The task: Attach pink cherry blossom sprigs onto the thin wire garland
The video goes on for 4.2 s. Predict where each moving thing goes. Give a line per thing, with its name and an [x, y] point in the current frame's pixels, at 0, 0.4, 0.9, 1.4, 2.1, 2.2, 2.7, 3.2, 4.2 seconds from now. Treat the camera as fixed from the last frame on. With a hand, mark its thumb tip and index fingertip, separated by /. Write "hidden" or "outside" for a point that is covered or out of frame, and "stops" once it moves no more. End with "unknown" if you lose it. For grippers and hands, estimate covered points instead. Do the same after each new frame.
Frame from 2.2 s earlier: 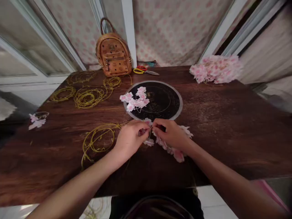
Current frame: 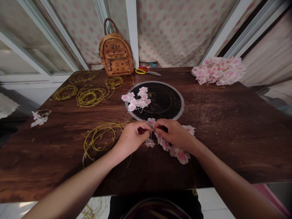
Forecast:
wire garland with pink blossoms: [162, 142] [162, 142] [161, 143] [161, 143] [163, 136] [163, 136] [160, 133] [160, 136] [159, 137]
pink cherry blossom sprig: [139, 104] [139, 104] [139, 104] [139, 104] [139, 104] [139, 104] [139, 104] [139, 104] [150, 111]
left hand: [149, 131]/[152, 133] [151, 131]/[152, 133] [150, 132]/[153, 135] [150, 133]/[153, 135] [143, 120]/[144, 118] [143, 121]/[144, 120] [148, 124]/[149, 125] [149, 125]/[151, 125] [145, 118]/[149, 110]
right hand: [157, 130]/[156, 132] [157, 129]/[156, 133] [156, 130]/[156, 135] [157, 131]/[156, 136] [162, 124]/[158, 126] [162, 123]/[159, 125] [160, 122]/[155, 119] [157, 124]/[155, 127] [156, 126]/[155, 129]

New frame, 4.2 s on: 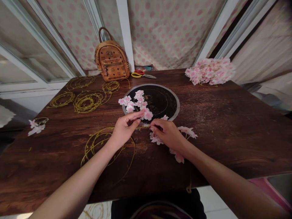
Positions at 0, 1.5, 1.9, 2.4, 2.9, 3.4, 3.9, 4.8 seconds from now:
pink cherry blossom sprig: [146, 113] [142, 117] [144, 119] [144, 117] [145, 119] stops
left hand: [141, 120]/[145, 113] [143, 124]/[145, 125] [144, 119]/[143, 121] [143, 124]/[144, 124] [143, 127]/[146, 127] [144, 128]/[147, 128] [144, 129]/[148, 128] [145, 128]/[150, 128]

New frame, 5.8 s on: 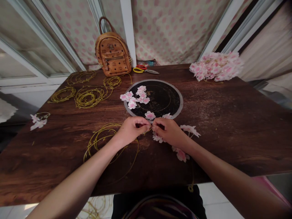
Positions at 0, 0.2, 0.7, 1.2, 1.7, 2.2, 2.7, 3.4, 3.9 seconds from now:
wire garland with pink blossoms: [158, 137] [158, 138] [158, 138] [157, 139] [157, 139] [157, 138] [158, 135] [160, 133] [165, 130]
pink cherry blossom sprig: [150, 117] [151, 117] [149, 116] [150, 117] [150, 117] [149, 118] [147, 116] [148, 112] [151, 109]
left hand: [150, 127]/[151, 128] [150, 127]/[151, 128] [149, 127]/[151, 129] [149, 127]/[151, 129] [149, 128]/[151, 130] [150, 128]/[151, 130] [148, 124]/[149, 126] [144, 117]/[148, 116] [145, 121]/[147, 122]
right hand: [155, 127]/[156, 131] [154, 128]/[156, 132] [154, 127]/[155, 131] [154, 127]/[155, 132] [154, 128]/[155, 132] [154, 127]/[155, 132] [155, 124]/[154, 128] [157, 121]/[156, 124] [162, 117]/[160, 118]

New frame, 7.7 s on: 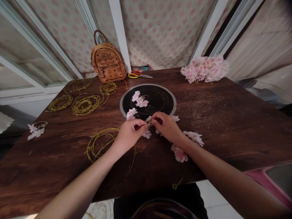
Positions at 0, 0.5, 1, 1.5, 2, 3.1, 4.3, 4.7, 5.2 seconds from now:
right hand: [153, 121]/[151, 122] [151, 122]/[150, 125] [150, 123]/[149, 126] [150, 122]/[150, 125] [150, 122]/[150, 125] [150, 125]/[149, 127] [151, 126]/[150, 129] stops

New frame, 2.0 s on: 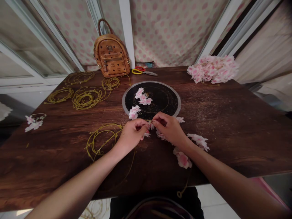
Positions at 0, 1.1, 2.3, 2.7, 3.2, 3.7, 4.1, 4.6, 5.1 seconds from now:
right hand: [154, 121]/[154, 124] [153, 124]/[153, 127] [154, 125]/[153, 129] [154, 125]/[153, 129] [154, 127]/[154, 130] stops

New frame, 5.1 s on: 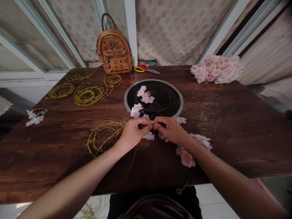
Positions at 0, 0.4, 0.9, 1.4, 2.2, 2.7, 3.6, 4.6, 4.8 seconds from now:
wire garland with pink blossoms: [162, 137] [163, 137] [163, 137] [163, 137] [163, 137] [163, 137] [166, 139] [171, 128] [171, 127]
pink cherry blossom sprig: [149, 134] [149, 135] [148, 134] [149, 134] [149, 135] [149, 134] [149, 131] [154, 122] [154, 122]
left hand: [152, 127]/[154, 128] [152, 127]/[154, 129] [151, 127]/[154, 129] [152, 127]/[153, 128] [152, 128]/[154, 130] [152, 126]/[153, 127] [151, 124]/[153, 126] [144, 119]/[144, 115] [148, 119]/[149, 119]
right hand: [156, 125]/[157, 130] [155, 126]/[157, 131] [156, 125]/[156, 130] [157, 124]/[157, 128] [157, 125]/[157, 129] [156, 123]/[158, 129] [159, 124]/[155, 126] [169, 115]/[163, 116] [169, 115]/[163, 115]

